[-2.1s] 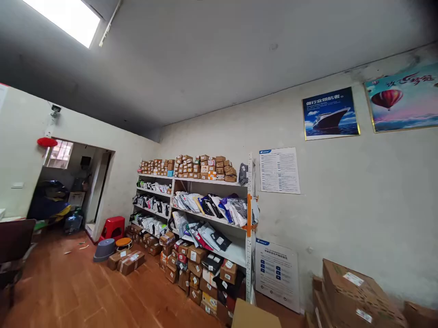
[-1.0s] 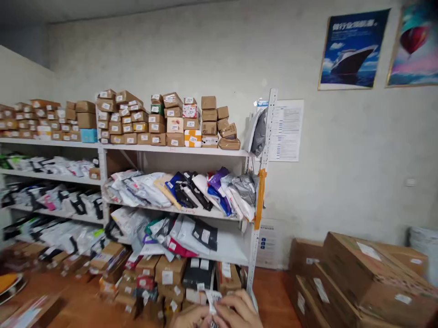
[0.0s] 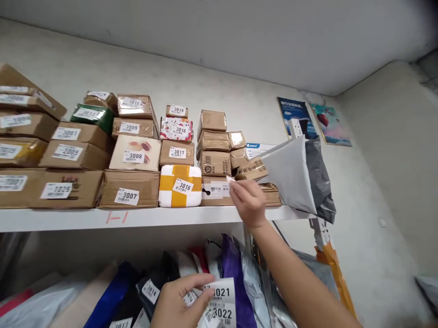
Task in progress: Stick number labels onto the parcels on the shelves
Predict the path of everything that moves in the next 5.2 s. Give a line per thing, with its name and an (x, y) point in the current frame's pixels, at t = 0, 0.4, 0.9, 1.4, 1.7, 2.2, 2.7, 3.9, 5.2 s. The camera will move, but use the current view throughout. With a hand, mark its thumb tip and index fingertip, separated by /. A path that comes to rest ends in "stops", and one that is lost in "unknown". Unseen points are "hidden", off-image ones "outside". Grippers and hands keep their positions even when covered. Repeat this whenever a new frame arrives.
strip of number labels: (219, 308) (204, 265) (210, 268) (205, 268) (210, 267) (213, 264) (207, 262) (218, 245) (201, 247)
number label 3020: (231, 181) (217, 197) stops
number label 3021: (219, 292) (207, 241) (214, 234) (211, 223) (203, 212) (217, 160) stops
number label 3022: (220, 315) (209, 260) (216, 252) (212, 240) (212, 229) (211, 222) (208, 222) (211, 146) (213, 143)
number label 3023: hidden (209, 277) (211, 266) (212, 255) (213, 249) (212, 240) (210, 241) (213, 199) (205, 202)
number label 3024: hidden (207, 291) (209, 282) (211, 274) (212, 268) (213, 262) (209, 262) (215, 216) (203, 220)
number label 3025: hidden hidden hidden hidden (214, 289) (215, 282) (208, 283) (218, 235) (204, 239)
number label 3026: hidden hidden hidden hidden (216, 308) (215, 300) hidden (221, 253) (203, 260)
number label 3027: hidden hidden hidden hidden hidden hidden hidden (223, 275) (200, 282)
left hand: (211, 280)/(213, 277) (203, 234)/(203, 239) (212, 232)/(210, 242) (209, 218)/(209, 218) (209, 210)/(206, 212) (206, 223)/(193, 240) (198, 220)/(194, 238) (211, 217)/(211, 222) (199, 201)/(203, 201)
right hand: (231, 189)/(227, 189) (208, 232)/(203, 223) (214, 232)/(216, 227) (213, 219)/(214, 219) (209, 207)/(208, 208) (218, 161)/(221, 154) (213, 172)/(212, 167) (214, 146)/(212, 146) (201, 200)/(206, 196)

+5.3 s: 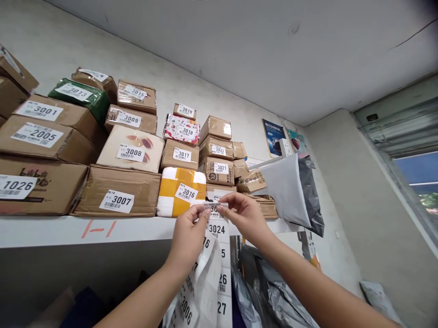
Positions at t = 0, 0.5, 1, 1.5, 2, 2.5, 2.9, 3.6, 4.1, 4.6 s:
strip of number labels: (215, 269) (220, 253) (201, 237) (202, 245) (241, 265) (277, 265) (277, 268) (279, 265) (275, 261) (277, 259)
number label 3023: (216, 210) (218, 181) (220, 128) stops
number label 3024: (216, 231) (219, 208) (200, 216) (200, 222) (238, 239) (268, 236) (267, 240) (266, 210) stops
number label 3025: (221, 254) (221, 228) (202, 233) (202, 239) (241, 261) (276, 253) (275, 254) (273, 239) (268, 233) (270, 226)
number label 3026: (221, 282) (222, 251) (198, 249) (200, 258) (245, 284) (287, 273) (287, 272) (283, 256) (278, 249) (281, 245)
number label 3027: (221, 310) (222, 280) hidden hidden hidden (288, 294) (287, 292) (285, 278) (278, 269) (279, 265)
left hand: (213, 207)/(212, 211) (222, 217)/(219, 215) (203, 221)/(206, 223) (203, 228)/(204, 230) (239, 239)/(239, 242) (274, 242)/(268, 247) (270, 246)/(267, 245) (271, 243)/(266, 260) (265, 238)/(263, 251) (268, 227)/(265, 230)
right hand: (216, 207)/(219, 203) (224, 171)/(224, 172) (224, 127)/(224, 122) (224, 137)/(220, 129) (244, 236)/(245, 234) (272, 228)/(271, 232) (272, 229)/(267, 227) (269, 206)/(267, 207) (262, 207)/(260, 202) (270, 226)/(267, 224)

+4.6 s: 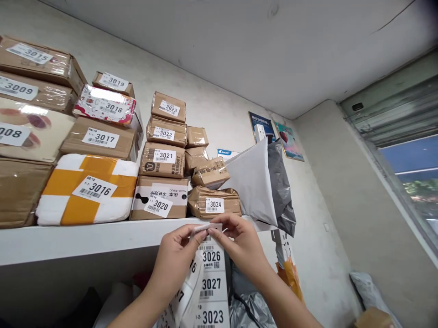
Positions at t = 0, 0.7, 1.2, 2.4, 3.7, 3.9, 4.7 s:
strip of number labels: (211, 278) (219, 271) (210, 271) (200, 272) (188, 261) stops
number label 3025: (209, 230) (213, 171) (214, 171) hidden (211, 169) stops
number label 3026: (211, 258) (220, 226) (211, 220) (195, 155) stops
number label 3027: (211, 286) (219, 250) (211, 245) (198, 222) (187, 223) (188, 223) (186, 220)
number label 3023: (212, 317) (220, 283) (213, 276) (203, 244) (188, 247) (189, 249) (188, 243)
number label 3024: hidden (223, 320) (211, 312) (201, 271) (188, 274) (190, 278) (188, 272)
left hand: (208, 230)/(209, 234) (216, 232)/(214, 240) (205, 226)/(203, 238) (195, 239)/(185, 256) (185, 220)/(192, 214) (188, 217)/(195, 214) (186, 222)/(187, 231)
right hand: (210, 229)/(210, 226) (216, 167)/(215, 166) (216, 169)/(215, 168) (203, 151)/(198, 151) (186, 222)/(192, 216) (187, 218)/(190, 215) (193, 209)/(193, 207)

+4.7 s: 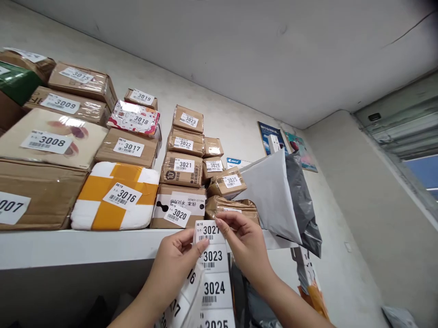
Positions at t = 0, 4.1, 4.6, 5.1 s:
left hand: (210, 234)/(209, 244) outside outside outside

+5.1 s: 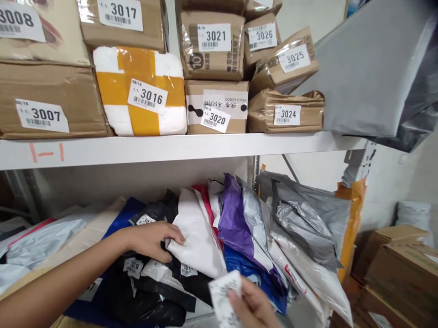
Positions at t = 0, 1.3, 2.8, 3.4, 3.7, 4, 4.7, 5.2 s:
strip of number labels: (226, 299) (193, 278) hidden (239, 298) (233, 290) (226, 288) (228, 292) (254, 300)
number label 3023: hidden (186, 239) hidden (170, 224) stops
number label 3024: hidden (185, 257) hidden (257, 275) (250, 260) (236, 258) (234, 254) (232, 252)
white plastic mailer bag: (195, 235) (206, 235) stops
red plastic mailer bag: (207, 210) (207, 210) (207, 210) (207, 210) (223, 205) (228, 210) (216, 212) (214, 213)
purple plastic mailer bag: (234, 217) (234, 217) (258, 210) (252, 208) stops
blue plastic mailer bag: (253, 273) (253, 273) (253, 273) (253, 273) (253, 273) (253, 273) (253, 273) (255, 255)
left hand: (171, 255)/(184, 247) (186, 237)/(183, 237) (258, 233)/(257, 236) (229, 247)/(228, 244) (228, 224)/(226, 220) (232, 228)/(222, 238) (224, 253)/(220, 251) (218, 232)/(220, 227)
right hand: (217, 279)/(211, 266) (196, 256)/(189, 265) unknown

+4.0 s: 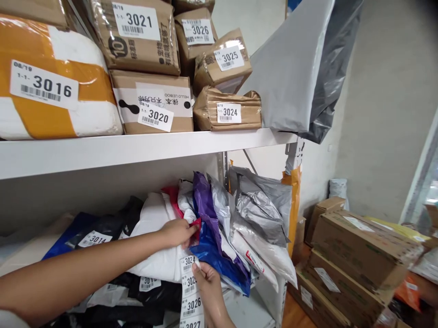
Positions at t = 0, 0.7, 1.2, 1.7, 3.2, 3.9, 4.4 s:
strip of number labels: (192, 292) (192, 296) (216, 296) (221, 289) hidden (214, 308) (216, 283)
number label 3024: (189, 262) (182, 261) (176, 260) (176, 260) (176, 260) (176, 260) hidden
red plastic mailer bag: (181, 214) (175, 216) stops
light grey plastic mailer bag: (186, 200) (186, 200) (185, 205) (186, 210) (184, 209) (186, 209) (182, 214)
blue plastic mailer bag: (220, 260) (220, 260) (214, 250) (217, 244) hidden (216, 233) (218, 233)
left hand: (196, 229)/(188, 240) (189, 255)/(186, 254) (182, 236)/(185, 230) (187, 258)/(182, 261) (187, 240)/(187, 238) (185, 219)/(188, 220) (189, 271)/(179, 266)
right hand: (194, 263)/(188, 269) (192, 269)/(204, 282) (213, 264)/(212, 269) (220, 262)/(217, 260) unknown

